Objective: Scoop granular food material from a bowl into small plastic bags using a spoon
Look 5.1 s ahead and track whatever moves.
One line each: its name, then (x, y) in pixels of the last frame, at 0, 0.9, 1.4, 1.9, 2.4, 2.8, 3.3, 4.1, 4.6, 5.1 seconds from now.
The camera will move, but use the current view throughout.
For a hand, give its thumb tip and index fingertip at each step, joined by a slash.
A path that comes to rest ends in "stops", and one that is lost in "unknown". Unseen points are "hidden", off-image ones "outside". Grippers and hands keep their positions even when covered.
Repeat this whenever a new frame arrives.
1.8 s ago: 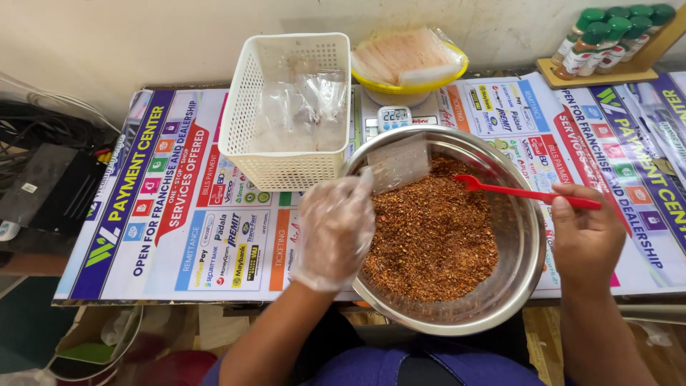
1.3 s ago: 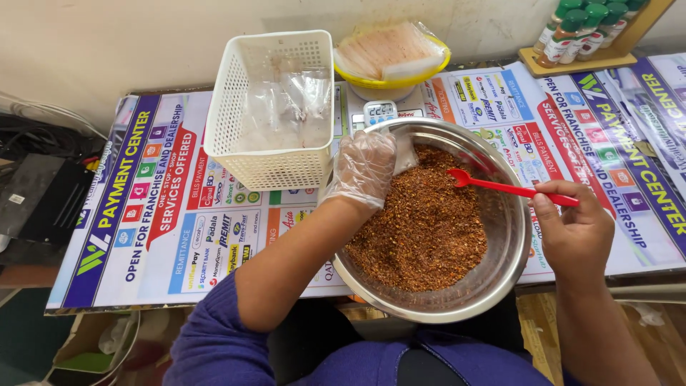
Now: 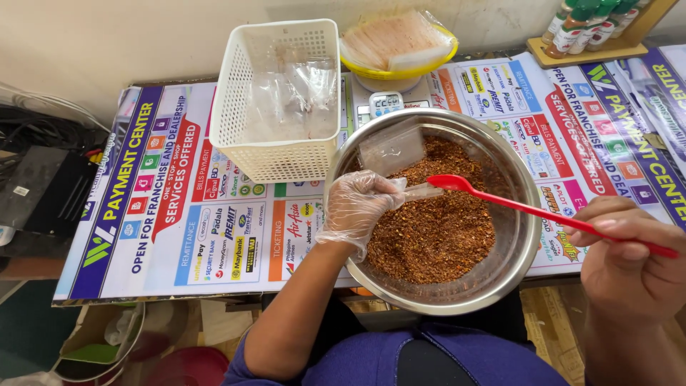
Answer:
red long-handled plastic spoon: (541, 213) (495, 206) (548, 192) (492, 199) (548, 186) (511, 196) (567, 196) (547, 193) (525, 212) (528, 188)
small clear plastic bag: (415, 193) (423, 200) (402, 191) (405, 197) (409, 195) (412, 197) (390, 212) (403, 198) (405, 200) (292, 133)
left hand: (401, 198)/(397, 193) (424, 218)/(418, 160) (396, 212)/(392, 162) (394, 217)/(391, 163) (393, 219)/(395, 160) (410, 225)/(398, 160) (405, 253)/(413, 187) (382, 223)/(388, 162) (386, 219)/(385, 159) (294, 144)/(311, 140)
right hand: (633, 248)/(609, 228) (552, 215)/(535, 203) (608, 187)/(589, 189) (534, 194)/(519, 194) (607, 177)/(583, 182) (586, 212)/(567, 195) (634, 186)/(608, 189) (622, 193)/(597, 192) (613, 237)/(587, 223) (599, 181)/(578, 181)

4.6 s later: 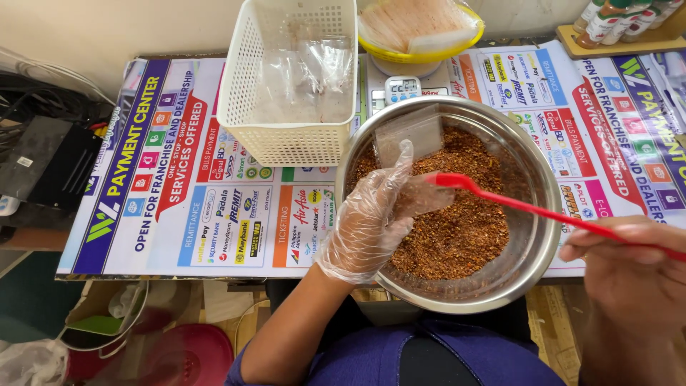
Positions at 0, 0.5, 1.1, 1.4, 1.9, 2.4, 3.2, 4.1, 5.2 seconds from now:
red long-handled plastic spoon: (549, 214) (550, 188) (551, 184) (546, 183) (545, 183) (543, 183) (541, 181) (553, 176) (551, 242)
small clear plastic bag: (423, 196) (308, 119) (301, 66) (309, 75) stops
small clear plastic bag: hidden hidden hidden hidden hidden hidden hidden (420, 133) (402, 185)
left hand: (400, 214)/(406, 151) (309, 130)/(327, 127) (288, 53)/(303, 46) (293, 66)/(305, 66) (292, 71)/(305, 70) (289, 51)/(303, 14) (401, 134)/(402, 116) (412, 124)/(412, 126) (379, 194)/(385, 190)
right hand: (646, 247)/(617, 230) (629, 185)/(605, 183) (605, 186)/(592, 184) (601, 185)/(587, 184) (601, 185)/(587, 184) (598, 185)/(585, 184) (597, 187)/(585, 187) (620, 189)/(608, 187) (590, 243)/(577, 240)

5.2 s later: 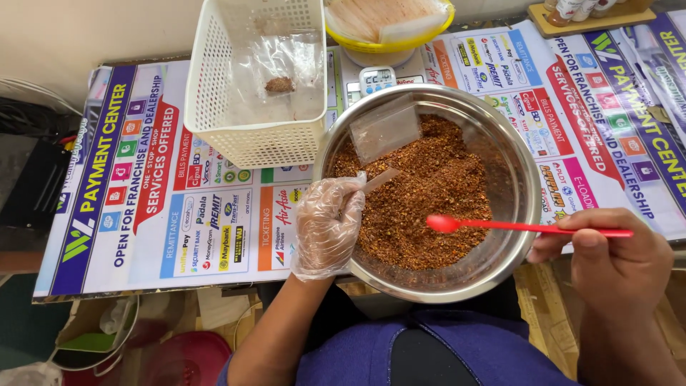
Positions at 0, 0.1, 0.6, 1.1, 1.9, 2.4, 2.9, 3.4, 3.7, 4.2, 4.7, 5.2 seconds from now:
red long-handled plastic spoon: (530, 227) (501, 239) (483, 188) (403, 242) (435, 248) (496, 205) (483, 182) (505, 223) (521, 175) (503, 209) (483, 164) (448, 195)
right hand: (567, 227)/(555, 223) (538, 231)/(529, 234) (518, 193)/(508, 191) (441, 261)/(426, 251) (485, 248)/(467, 246) (544, 201)/(529, 196) (524, 184)/(510, 184) (550, 199)/(532, 206) (564, 159)/(551, 163) (555, 171)/(537, 181) (527, 153)/(514, 158) (484, 185)/(472, 189)

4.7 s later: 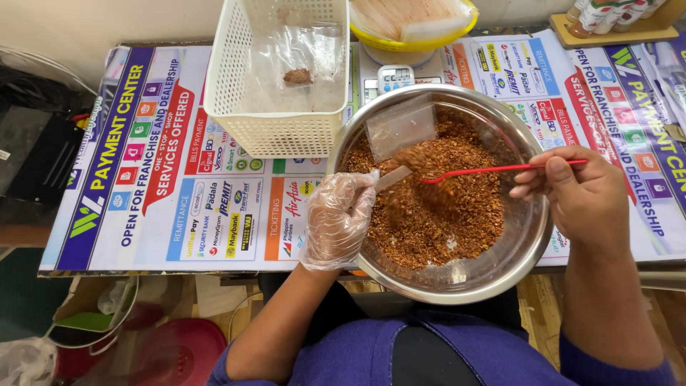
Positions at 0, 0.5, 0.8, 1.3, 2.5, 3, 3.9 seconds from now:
red long-handled plastic spoon: (502, 168) (465, 197) (527, 161) (581, 169) (514, 230) (552, 213) (588, 189)
small clear plastic bag: (389, 179) (390, 180) (392, 180) (425, 175) (434, 201) (431, 192) (423, 190)
left hand: (369, 187)/(375, 184) (370, 188)/(377, 182) (371, 189)/(376, 185) (396, 177)/(402, 175) (423, 196)/(429, 178) (422, 206)/(425, 156) (413, 212)/(417, 154)
right hand: (549, 160)/(534, 164) (503, 189)/(491, 193) (585, 148)/(567, 156) (658, 171)/(642, 166) (572, 249)/(562, 234) (633, 235)/(615, 219) (654, 185)/(639, 187)

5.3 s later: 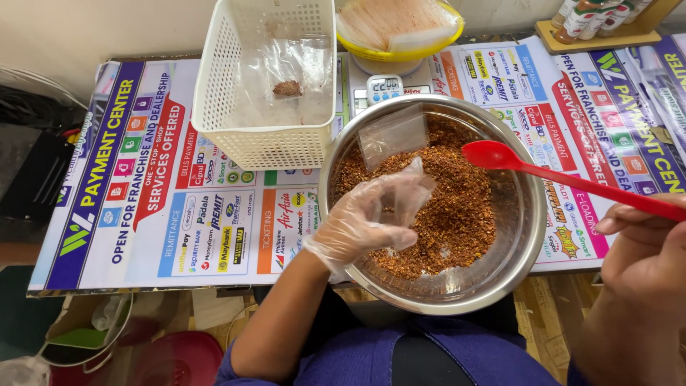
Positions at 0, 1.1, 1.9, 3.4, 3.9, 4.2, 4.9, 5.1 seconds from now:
red long-handled plastic spoon: (579, 183) (567, 199) (584, 154) (556, 163) (555, 163) (555, 161) (550, 162) (548, 162)
small clear plastic bag: (407, 199) (417, 202) (378, 178) (269, 67) (266, 58) (283, 59) stops
left hand: (410, 233)/(416, 173) (408, 230)/(407, 171) (381, 216)/(414, 180) (258, 80)/(260, 77) (259, 66)/(246, 52) (275, 74)/(265, 61) (296, 51)/(294, 55) (385, 84)/(378, 91)
right hand: outside/(659, 200) (649, 201)/(628, 200) (653, 172)/(642, 170) (597, 169)/(593, 172) stops

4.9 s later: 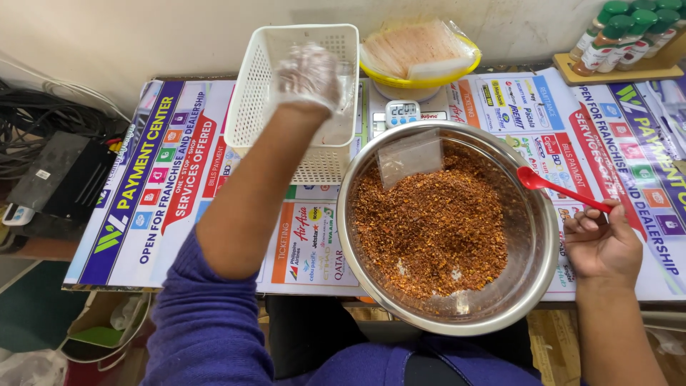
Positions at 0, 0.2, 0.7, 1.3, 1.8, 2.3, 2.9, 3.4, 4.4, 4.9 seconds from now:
red long-handled plastic spoon: (566, 192) (564, 192) (565, 192) (564, 193) (597, 208) (577, 254) (577, 253) (550, 264) (576, 241) (582, 214)
small clear plastic bag: hidden hidden (424, 156) (431, 138) (437, 215) (441, 228) (443, 228) (448, 231) (435, 213) (432, 216)
left hand: (321, 79)/(319, 82) (403, 111)/(396, 118) (402, 148)/(411, 135) (428, 126)/(424, 122) (423, 212)/(427, 192) (428, 231)/(423, 223) (429, 229)/(427, 222) (441, 228)/(445, 215) (418, 234)/(430, 184) (411, 235)/(425, 185)
right hand: (615, 202)/(612, 204) (614, 202)/(610, 203) (615, 202)/(610, 205) (615, 205)/(610, 206) (681, 224)/(660, 224) outside/(662, 271) (677, 287)/(651, 271) (624, 292)/(606, 272) (639, 226)/(626, 231) (646, 210)/(627, 213)

